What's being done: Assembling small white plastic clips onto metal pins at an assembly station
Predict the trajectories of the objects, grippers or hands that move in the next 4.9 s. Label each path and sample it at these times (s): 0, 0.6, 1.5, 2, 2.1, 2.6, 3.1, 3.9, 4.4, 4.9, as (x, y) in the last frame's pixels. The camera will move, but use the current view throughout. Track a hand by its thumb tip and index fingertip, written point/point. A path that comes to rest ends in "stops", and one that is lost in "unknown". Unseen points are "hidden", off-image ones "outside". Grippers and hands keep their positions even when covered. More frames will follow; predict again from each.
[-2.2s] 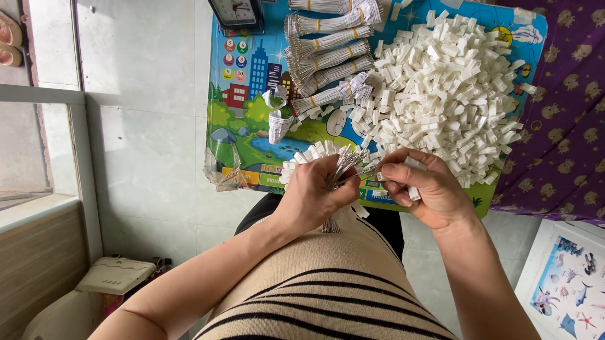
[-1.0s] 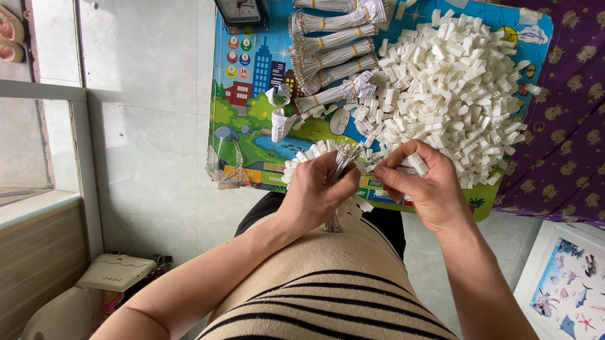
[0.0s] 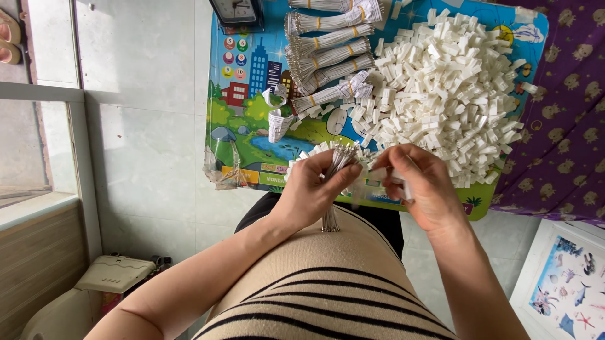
handful of white plastic clips: (403, 180) (398, 179) (405, 185) (399, 182) (398, 182) (391, 182) (385, 186) (418, 177) (396, 188) (391, 188)
left hand: (358, 166)/(350, 183) (353, 173)/(345, 184) (351, 179)/(342, 186) (353, 176)/(343, 185) (353, 175)/(343, 184) (353, 174)/(338, 185) (351, 172)/(347, 182) (357, 171)/(351, 177) (360, 180)/(352, 186) (344, 179)/(337, 178)
right hand: (392, 149)/(383, 159) (406, 157)/(369, 146) (389, 166)/(386, 159) (390, 156)/(377, 148) (389, 159)/(378, 151) (378, 159)/(375, 154) (371, 159)/(370, 156) (416, 146)/(407, 144) (369, 170)/(364, 165) (380, 158)/(365, 144)

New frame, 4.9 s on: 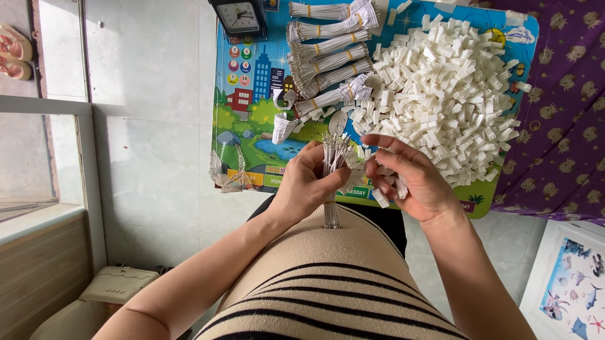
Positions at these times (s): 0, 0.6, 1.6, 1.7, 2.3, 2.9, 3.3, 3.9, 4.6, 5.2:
bundle of white wires with metal pins: (332, 165) (335, 167) (335, 166) (336, 166) (336, 166) (340, 166) (342, 167) (344, 169) (342, 168) (338, 167)
handful of white plastic clips: (391, 181) (399, 182) (394, 182) (398, 184) (399, 184) (392, 184) (408, 173) (409, 189) (411, 191) (406, 187)
left hand: (345, 173)/(339, 173) (351, 168)/(335, 178) (348, 168)/(333, 177) (347, 167)/(332, 176) (347, 168)/(332, 177) (352, 168)/(339, 174) (365, 165)/(356, 180) (364, 174)/(344, 186) (363, 172)/(353, 179) (364, 173)/(357, 174)
right hand: (380, 152)/(365, 140) (383, 161)/(374, 154) (371, 163)/(365, 161) (373, 161)/(366, 160) (375, 159)/(367, 158) (366, 163)/(358, 161) (404, 156)/(383, 135) (380, 167)/(375, 160) (384, 164)/(376, 160) (389, 160)/(377, 163)

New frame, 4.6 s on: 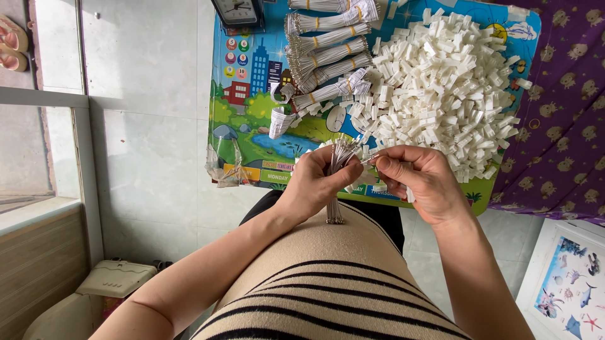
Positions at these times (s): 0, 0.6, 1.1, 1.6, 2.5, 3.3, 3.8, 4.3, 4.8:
handful of white plastic clips: (408, 188) (403, 183) (397, 189) (405, 162) (389, 168) (388, 171) (392, 172) (382, 173) (402, 153)
right hand: (381, 160)/(374, 156) (387, 156)/(374, 159) (375, 159)/(369, 164) (404, 148)/(389, 137) (384, 155)/(377, 156) (371, 152)/(369, 162) (378, 151)/(371, 159) (366, 158)/(360, 163) (412, 150)/(401, 131)

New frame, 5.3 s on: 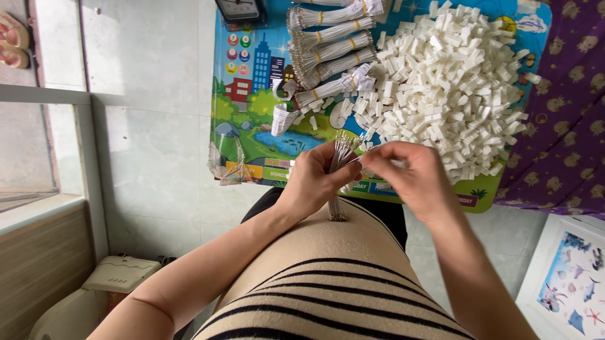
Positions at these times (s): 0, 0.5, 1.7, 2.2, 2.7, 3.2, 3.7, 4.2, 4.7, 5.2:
handful of white plastic clips: (395, 163) (377, 157) (384, 157) (385, 159) (376, 161) (378, 165) (398, 150) (381, 160) (385, 147) (386, 148)
left hand: (363, 169)/(355, 172) (359, 165)/(348, 173) (367, 170)/(350, 180) (366, 178)/(347, 184) (366, 174)/(346, 183) (367, 168)/(351, 183) (356, 166)/(344, 178) (353, 172)/(348, 175) (357, 164)/(343, 179) (354, 160)/(340, 178)
right hand: (365, 155)/(364, 160) (376, 154)/(373, 156) (394, 146)/(382, 149) (389, 140)/(381, 156) (378, 146)/(378, 164) (380, 146)/(375, 166) (403, 153)/(397, 143) (386, 161)/(377, 153) (395, 145)/(385, 141) (396, 151)/(394, 140)

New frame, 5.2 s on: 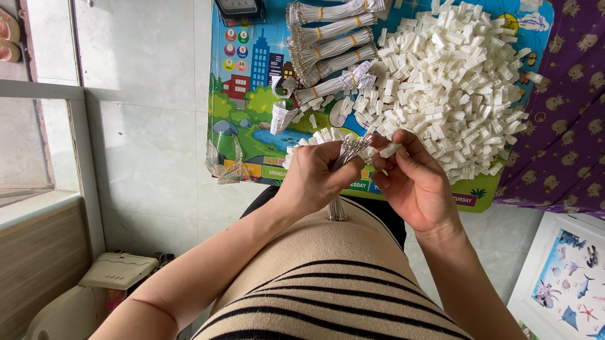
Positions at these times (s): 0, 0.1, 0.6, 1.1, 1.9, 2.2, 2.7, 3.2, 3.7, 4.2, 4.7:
bundle of white wires with metal pins: (343, 159) (343, 159) (348, 160) (348, 162) (348, 171) (340, 166) (332, 160) (328, 156) (330, 156) (336, 157) (339, 155)
handful of white plastic clips: (389, 149) (386, 151) (379, 154) (379, 156) hidden hidden hidden hidden hidden hidden hidden
handful of white plastic clips: hidden hidden hidden hidden (440, 90) (458, 91) (406, 141) (402, 172) (409, 175) (393, 181) (394, 180)
left hand: (357, 161)/(342, 179) (357, 162)/(341, 180) (363, 159)/(350, 180) (362, 160)/(350, 183) (348, 163)/(358, 149) (343, 159)/(344, 164) (345, 160)/(340, 171) (351, 159)/(337, 176) (348, 160)/(332, 176) (358, 160)/(334, 179) (362, 151)/(357, 166)
right hand: (398, 152)/(397, 141) (397, 153)/(395, 142) (390, 156)/(388, 149) (388, 157)/(386, 149) (417, 92)/(422, 91) (446, 75)/(445, 76) (407, 122)/(388, 112) (390, 147)/(374, 141) (396, 141)/(379, 147) (377, 141)/(374, 160) (389, 140)/(373, 152)

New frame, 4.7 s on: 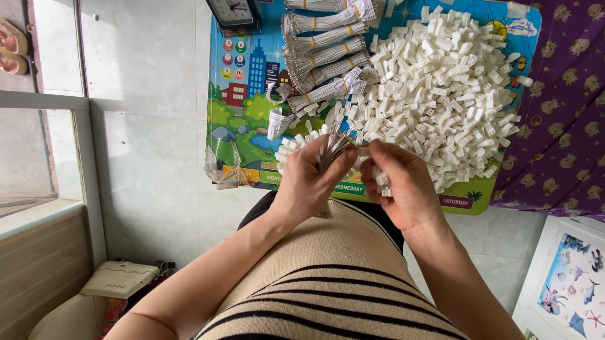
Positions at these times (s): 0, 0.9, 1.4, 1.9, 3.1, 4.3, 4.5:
handful of white plastic clips: (383, 182) (393, 181) (383, 184) (388, 181) (376, 185) (389, 179) (395, 181)
left hand: (350, 153)/(346, 169) (349, 169)/(350, 169) (352, 161)/(347, 178) (348, 161)/(346, 180) (350, 153)/(344, 180) (351, 172)/(344, 183) (356, 167)/(349, 185)
right hand: (377, 143)/(362, 155) (382, 157)/(378, 155) (372, 167)/(366, 152) (377, 160)/(367, 148) (366, 157)/(360, 142) (381, 162)/(372, 146) (384, 164)/(374, 149)

